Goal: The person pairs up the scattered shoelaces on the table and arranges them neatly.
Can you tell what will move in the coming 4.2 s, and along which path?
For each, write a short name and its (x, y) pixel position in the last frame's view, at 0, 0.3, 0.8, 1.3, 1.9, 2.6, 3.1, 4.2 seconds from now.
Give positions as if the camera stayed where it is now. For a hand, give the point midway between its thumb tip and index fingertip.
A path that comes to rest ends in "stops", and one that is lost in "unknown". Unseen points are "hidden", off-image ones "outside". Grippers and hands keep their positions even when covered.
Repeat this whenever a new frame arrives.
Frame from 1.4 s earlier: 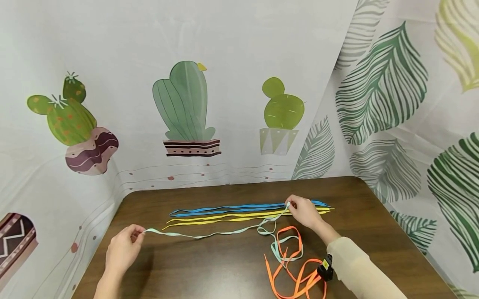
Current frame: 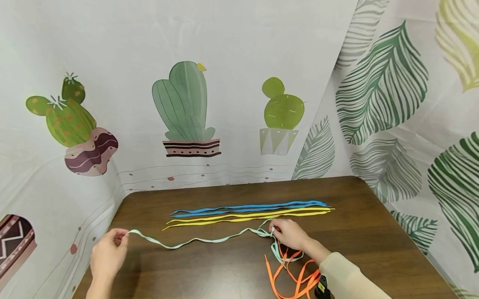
mint green shoelace: (201, 240) (201, 239) (201, 239) (203, 240) (211, 244) (225, 220) (241, 217) (249, 223)
mint green shoelace: (275, 247) (275, 247) (276, 256) (279, 263) (277, 255) stops
left hand: (127, 236) (129, 236) (131, 236) (132, 237) (126, 237) (135, 231) (151, 227) (165, 229)
right hand: (273, 232) (274, 236) (276, 244) (277, 250) (291, 223) (317, 210) (332, 206) (333, 214)

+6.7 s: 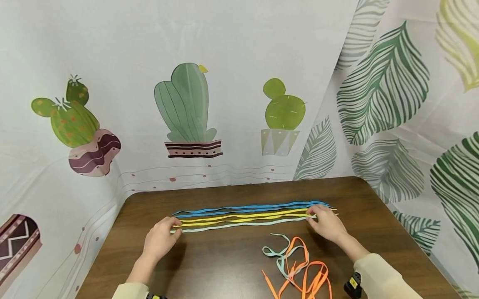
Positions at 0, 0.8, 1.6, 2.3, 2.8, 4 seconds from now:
mint green shoelace: (278, 255) (278, 255) (279, 255) (282, 252) (287, 242) (298, 229)
left hand: (182, 229) (206, 233) (215, 238) (238, 248) (264, 256) (282, 280)
right hand: (310, 218) (288, 236) (283, 232) (280, 204) (291, 183) (316, 171)

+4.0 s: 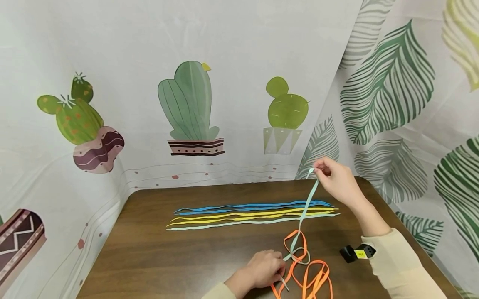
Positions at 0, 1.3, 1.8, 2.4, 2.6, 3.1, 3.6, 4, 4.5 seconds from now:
mint green shoelace: (299, 228) (302, 235) (301, 243) (282, 231) (279, 227) (268, 222) (259, 225) (253, 228) (251, 228)
left hand: (283, 278) (243, 264) (230, 267) (202, 252) (196, 249) (184, 239) (176, 232) (171, 229) (168, 231)
right hand: (319, 170) (364, 181) (370, 190) (366, 199) (362, 201) (355, 204) (345, 211) (340, 214) (338, 217)

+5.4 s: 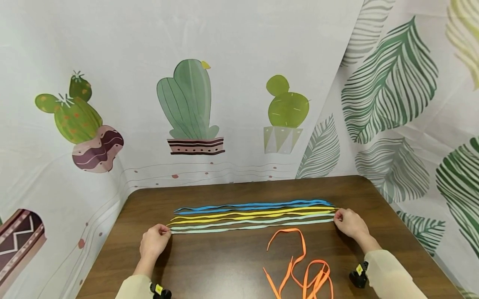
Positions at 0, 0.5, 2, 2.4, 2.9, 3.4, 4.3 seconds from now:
left hand: (169, 233) (170, 234) (188, 227) (217, 228) (251, 236) (272, 243) (268, 239)
right hand: (339, 221) (340, 221) (323, 222) (320, 226) (319, 228) (317, 230) (314, 231)

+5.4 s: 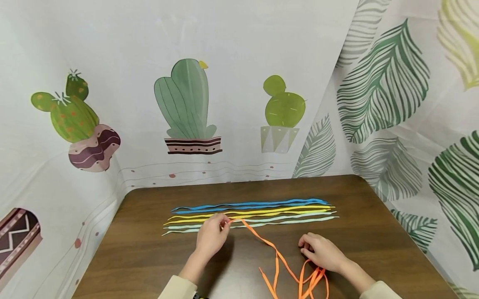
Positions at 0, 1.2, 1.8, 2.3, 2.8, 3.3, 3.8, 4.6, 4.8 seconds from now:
orange shoelace: (290, 272) (277, 267) (271, 258) (264, 245) (257, 238) (242, 234) (232, 234) (215, 255) (207, 256)
orange shoelace: (308, 261) (308, 261) (300, 254) (307, 246) (313, 243) (322, 242) (326, 243) (331, 247) (329, 247)
left hand: (231, 225) (205, 227) (195, 225) (186, 224) (174, 220) (158, 218) (146, 219) (132, 228) (133, 228)
right hand: (303, 250) (302, 265) (306, 269) (310, 259) (316, 255) (324, 254) (326, 256) (334, 259) (331, 258)

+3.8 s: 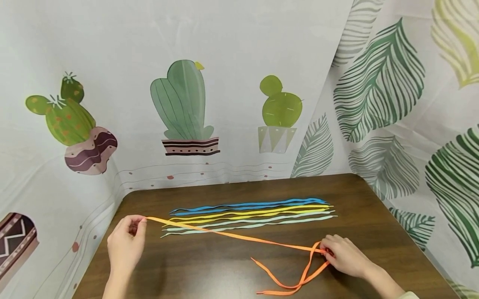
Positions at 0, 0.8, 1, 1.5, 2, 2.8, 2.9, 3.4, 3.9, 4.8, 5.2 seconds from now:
orange shoelace: (231, 235) (213, 256) (206, 257) (205, 257) (206, 257) (214, 258) (217, 256) (231, 238) (243, 232) (250, 231) (250, 231)
orange shoelace: (321, 243) (327, 247) (325, 247) (337, 248) stops
left hand: (143, 221) (130, 230) (131, 231) (132, 232) (131, 233) (123, 238) (124, 239) (137, 239) (156, 240) (167, 239) (166, 241)
right hand: (325, 256) (333, 259) (329, 257) (305, 255) (289, 266) (302, 249) (307, 244) (326, 227) (333, 223) stops

